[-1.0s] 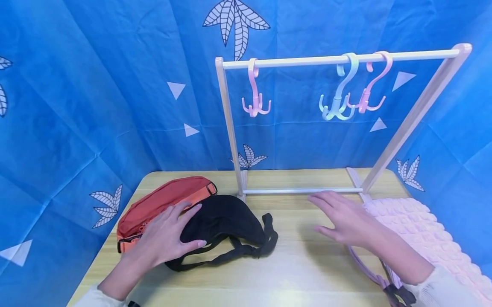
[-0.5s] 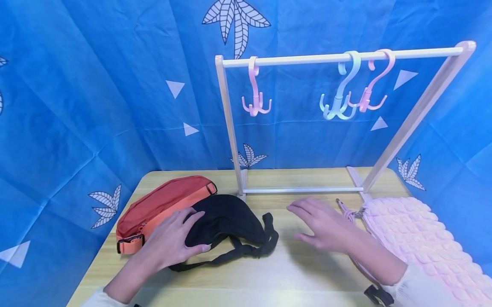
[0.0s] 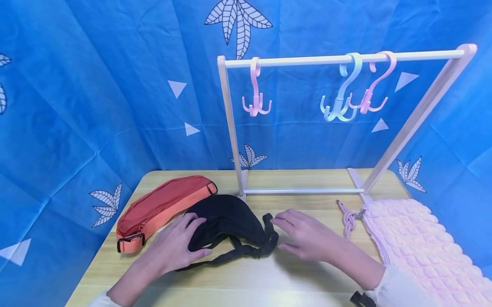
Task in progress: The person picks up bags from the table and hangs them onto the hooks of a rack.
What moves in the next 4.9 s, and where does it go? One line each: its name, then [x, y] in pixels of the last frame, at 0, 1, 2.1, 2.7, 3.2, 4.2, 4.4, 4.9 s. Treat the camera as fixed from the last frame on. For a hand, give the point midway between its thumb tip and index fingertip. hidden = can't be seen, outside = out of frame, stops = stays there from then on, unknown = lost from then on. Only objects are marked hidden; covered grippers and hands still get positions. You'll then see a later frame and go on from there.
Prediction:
black waist bag: [224, 217] [220, 219] [219, 219] [221, 219] [225, 219] [237, 220] [239, 221] [242, 220]
left hand: [204, 236] [212, 255] [213, 261] [212, 248] [209, 247] [218, 241] [220, 237] [224, 226]
right hand: [272, 235] [248, 256] [249, 251] [248, 247] [250, 241] [268, 226] [272, 222] [279, 214]

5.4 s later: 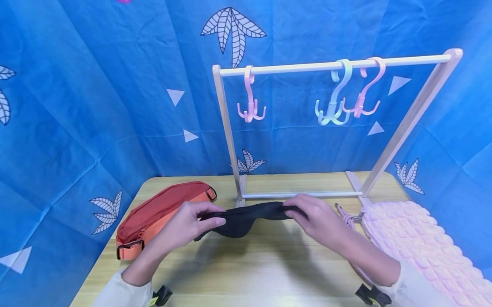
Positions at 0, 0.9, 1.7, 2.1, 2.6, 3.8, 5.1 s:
black waist bag: [246, 219] [265, 221] [299, 225] [318, 221] [334, 210] [360, 191] [365, 164]
left hand: [222, 219] [237, 201] [265, 185] [283, 178] [301, 168] [326, 136] [334, 106]
right hand: [282, 211] [299, 197] [330, 179] [346, 171] [363, 157] [394, 132] [402, 83]

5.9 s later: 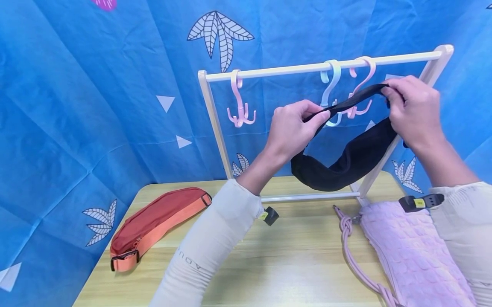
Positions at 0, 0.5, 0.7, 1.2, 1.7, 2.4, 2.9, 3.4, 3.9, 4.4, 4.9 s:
black waist bag: [348, 165] [346, 169] [347, 172] [351, 181] [355, 185] [358, 185] [360, 181] [362, 190] [368, 193] [369, 188] [370, 189]
left hand: [324, 112] [321, 115] [323, 117] [328, 125] [333, 123] [338, 127] [341, 115] [348, 121] [355, 134] [346, 143] [340, 148]
right hand: [383, 82] [377, 95] [377, 100] [379, 113] [385, 112] [390, 121] [392, 115] [396, 125] [401, 129] [403, 131] [409, 131]

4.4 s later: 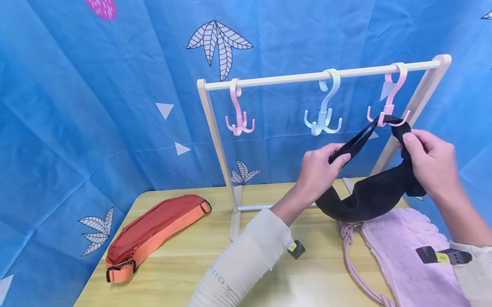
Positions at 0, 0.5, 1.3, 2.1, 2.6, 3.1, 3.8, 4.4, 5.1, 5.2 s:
left hand: [346, 150] [340, 155] [333, 160] [324, 164] [320, 168] [322, 178] [328, 195] [337, 212] [346, 224] [348, 227]
right hand: [402, 138] [408, 138] [411, 144] [411, 152] [413, 160] [411, 170] [412, 190] [401, 211] [379, 238] [374, 244]

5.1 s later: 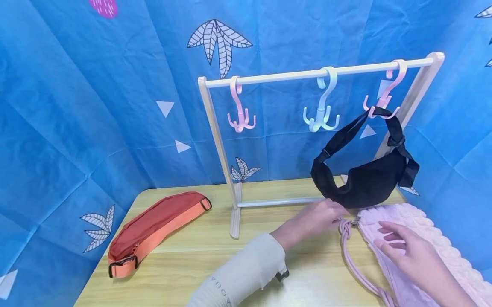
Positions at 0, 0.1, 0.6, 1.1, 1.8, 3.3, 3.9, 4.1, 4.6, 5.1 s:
pink quilted handbag: [417, 255] [417, 255] [417, 255] [417, 255] [418, 256] [408, 256] [400, 256] [398, 257] [391, 260] [369, 257]
left hand: [344, 219] [345, 222] [346, 232] [345, 236] [346, 247] [337, 255] [333, 258] [333, 260] [331, 260] [319, 253]
right hand: [375, 232] [371, 238] [362, 252] [355, 265] [357, 283] [353, 280] [350, 281] [347, 281] [345, 280] [339, 269]

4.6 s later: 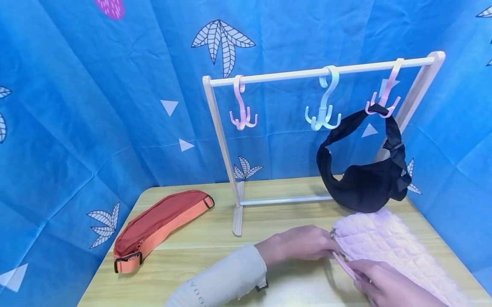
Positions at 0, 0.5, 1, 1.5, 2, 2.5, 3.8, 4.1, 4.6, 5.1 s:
pink quilted handbag: [391, 254] [372, 251] [361, 251] [349, 249] [339, 245] [334, 237] [321, 223] [318, 222] [318, 215] [317, 206]
left hand: [333, 257] [321, 250] [313, 243] [310, 237] [307, 224] [302, 211] [296, 187] [296, 181] [298, 171] [298, 160]
right hand: [346, 275] [340, 265] [340, 254] [339, 247] [335, 234] [337, 223] [336, 192] [336, 186] [339, 177] [339, 163]

